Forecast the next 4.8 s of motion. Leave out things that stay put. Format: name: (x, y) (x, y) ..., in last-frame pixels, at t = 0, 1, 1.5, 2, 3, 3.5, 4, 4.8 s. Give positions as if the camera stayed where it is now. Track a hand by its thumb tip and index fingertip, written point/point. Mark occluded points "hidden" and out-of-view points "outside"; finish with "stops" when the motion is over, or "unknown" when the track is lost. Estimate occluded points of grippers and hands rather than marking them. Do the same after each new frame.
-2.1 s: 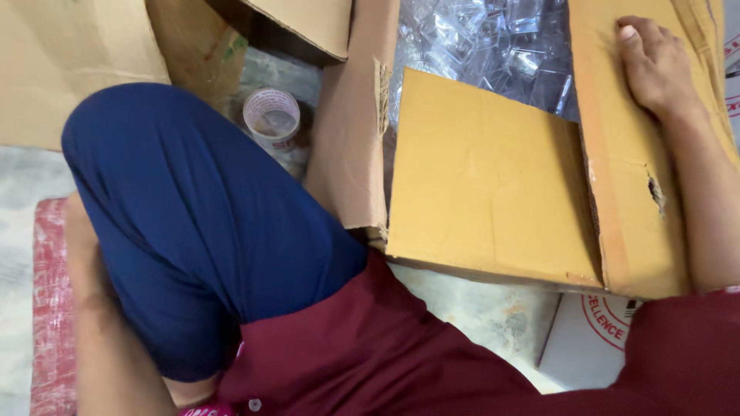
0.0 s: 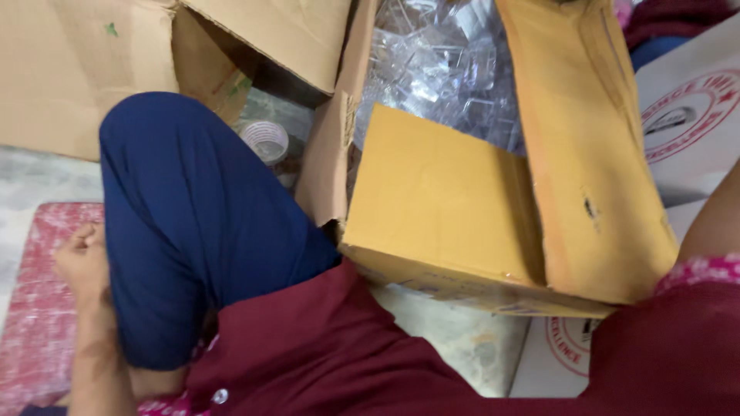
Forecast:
left hand: (97, 223)/(106, 222) (105, 219)/(107, 219) (145, 212)/(139, 199) outside outside outside outside outside
right hand: (672, 41)/(695, 33) outside unknown

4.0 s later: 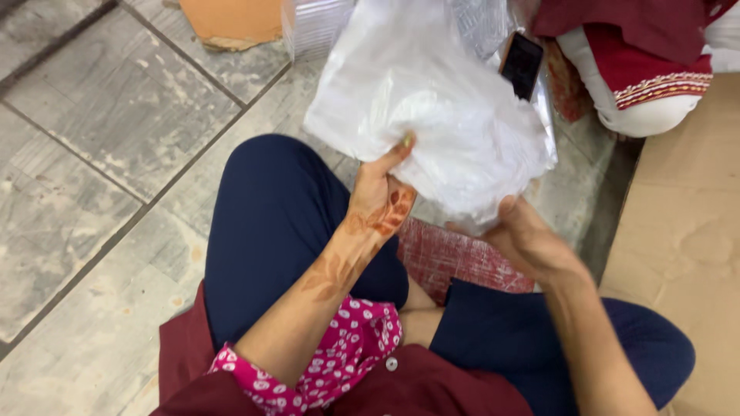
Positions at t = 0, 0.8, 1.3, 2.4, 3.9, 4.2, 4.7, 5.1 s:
bundle of white plastic bags: (434, 121) (468, 279) (441, 280) (411, 259) (411, 258) (399, 237) (407, 251) (401, 270)
thin clear plastic bag: hidden hidden hidden (461, 149) (502, 222) (513, 190) (476, 198) (466, 199)
left hand: (411, 149)/(428, 137) (391, 141)/(465, 156) (469, 241)/(482, 222) (459, 192)/(458, 191) (444, 193)/(439, 183) (410, 167)/(413, 157) (420, 192)/(439, 192) (458, 205)/(457, 194)
right hand: (505, 192)/(478, 161) (564, 212)/(541, 180) (502, 219)/(491, 223) (451, 230)/(461, 212) (540, 223)/(536, 222) (557, 195)/(564, 192) (509, 199)/(504, 195) (467, 212)/(477, 209)

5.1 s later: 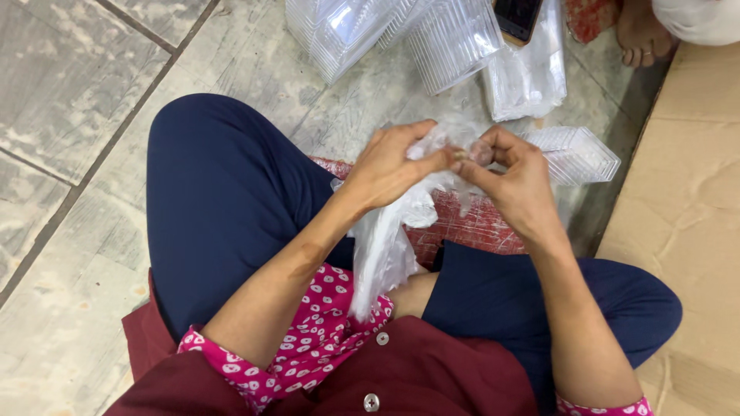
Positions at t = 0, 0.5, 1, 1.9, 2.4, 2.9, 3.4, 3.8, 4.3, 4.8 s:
bundle of white plastic bags: (385, 237) (384, 217) (379, 220) (372, 273) (381, 279) (357, 250) (398, 190) (402, 171) (392, 174) (386, 182)
stack of clear plastic containers: (572, 156) (572, 156) (572, 156) (559, 153) (449, 125) stops
thin clear plastic bag: (457, 150) (477, 137) (456, 130) (506, 223) (481, 285) (461, 235) (476, 123) (476, 115) (472, 126) (456, 131)
left hand: (447, 158)/(446, 144) (424, 139)/(417, 108) (427, 126)/(423, 128) (462, 230)/(483, 221) (475, 246)/(491, 244) (452, 185)/(471, 178) (426, 98)/(426, 99) (436, 60)/(435, 61) (431, 73)/(433, 69) (416, 102)/(408, 87)
right hand: (458, 166)/(470, 161) (532, 134)/(549, 125) (472, 152)/(479, 138) (568, 170)/(588, 115) (468, 153)/(489, 101) (520, 176)/(505, 179) (516, 89)/(513, 88) (515, 83)/(511, 85) (503, 107)/(499, 107) (495, 133)/(493, 108)

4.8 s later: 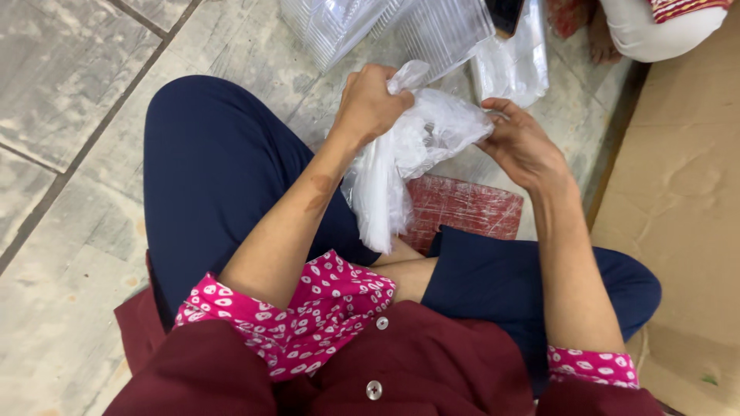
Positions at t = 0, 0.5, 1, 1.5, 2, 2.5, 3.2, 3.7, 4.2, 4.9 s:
bundle of white plastic bags: (382, 173) (378, 180) (374, 184) (379, 181) (375, 192) (382, 181) (342, 250) (397, 209) (392, 200) (373, 197)
thin clear plastic bag: (449, 125) (452, 129) (446, 133) (445, 131) (445, 140) (441, 134) (489, 164) (450, 130) (442, 131) (433, 140)
left hand: (411, 95)/(403, 82) (407, 103)/(391, 90) (404, 106)/(400, 90) (406, 107)/(396, 94) (401, 119)/(378, 93) (396, 107)/(384, 101) (420, 158)/(435, 150) (401, 108)/(405, 103) (396, 105)/(393, 110) (378, 118)/(374, 117)
right hand: (485, 127)/(483, 103) (491, 131)/(494, 95) (474, 119)/(471, 110) (468, 123)/(464, 118) (476, 125)/(470, 121) (476, 121)/(470, 120) (532, 86)/(524, 96) (483, 102)/(482, 107) (465, 102)/(459, 99) (464, 134)/(464, 110)

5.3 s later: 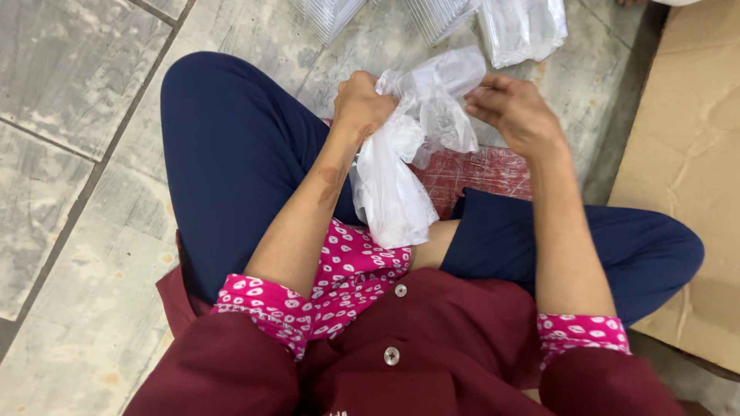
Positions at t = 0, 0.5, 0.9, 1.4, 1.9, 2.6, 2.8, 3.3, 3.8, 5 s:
bundle of white plastic bags: (391, 173) (389, 176) (388, 178) (388, 161) (390, 148) (394, 146) (401, 147) (413, 160) (396, 104) (386, 199)
stack of clear plastic containers: (445, 75) (445, 75) (445, 75) (443, 87) (441, 88) (501, 98) (587, 109) (609, 118) stops
thin clear plastic bag: (442, 98) (441, 100) (444, 92) (443, 85) (439, 85) (501, 97) (587, 108) (613, 118) stops
left hand: (394, 98)/(385, 95) (396, 96)/(385, 93) (395, 98)/(380, 93) (386, 96)/(368, 88) (382, 87)/(364, 76) (383, 89)/(376, 75) (408, 78)/(404, 67) (408, 29)/(419, 16) outside (444, 125)/(450, 109)
right hand: (480, 92)/(475, 83) (486, 77)/(483, 78) (468, 94)/(460, 92) (463, 100)/(457, 100) (462, 106)/(462, 94) (526, 116)/(531, 68) (594, 126)/(630, 65) (448, 128)/(448, 106) (490, 68)/(480, 67) (496, 65)/(508, 39)

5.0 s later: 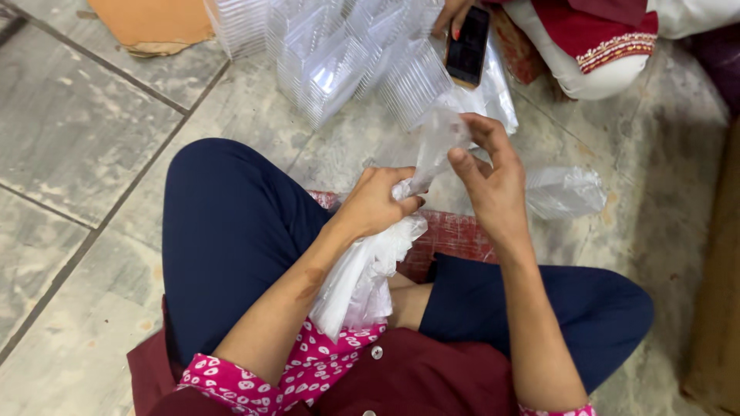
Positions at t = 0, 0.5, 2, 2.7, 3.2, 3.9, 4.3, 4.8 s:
bundle of white plastic bags: (364, 266) (309, 275) (377, 288) (379, 219) (375, 208) (365, 200) (361, 204) (360, 211)
thin clear plastic bag: (437, 144) (470, 189) (461, 226) (430, 161) (420, 155) (419, 132) (412, 126) (394, 122)
stack of clear plastic containers: hidden hidden (394, 144) hidden hidden (412, 144) (409, 142) (394, 134)
left hand: (415, 198)/(420, 185) (384, 191)/(409, 194) (449, 221)/(452, 215) (379, 125)/(387, 131) (369, 123)/(368, 135) (357, 127)/(349, 126) (354, 140)/(351, 139) (350, 142)/(347, 144)
right hand: (454, 151)/(462, 130) (500, 148)/(494, 152) (436, 146)/(433, 111) (451, 121)/(449, 117) (437, 124)/(426, 117) (435, 143)/(430, 131) (449, 157)/(447, 136) (425, 170)/(437, 148)

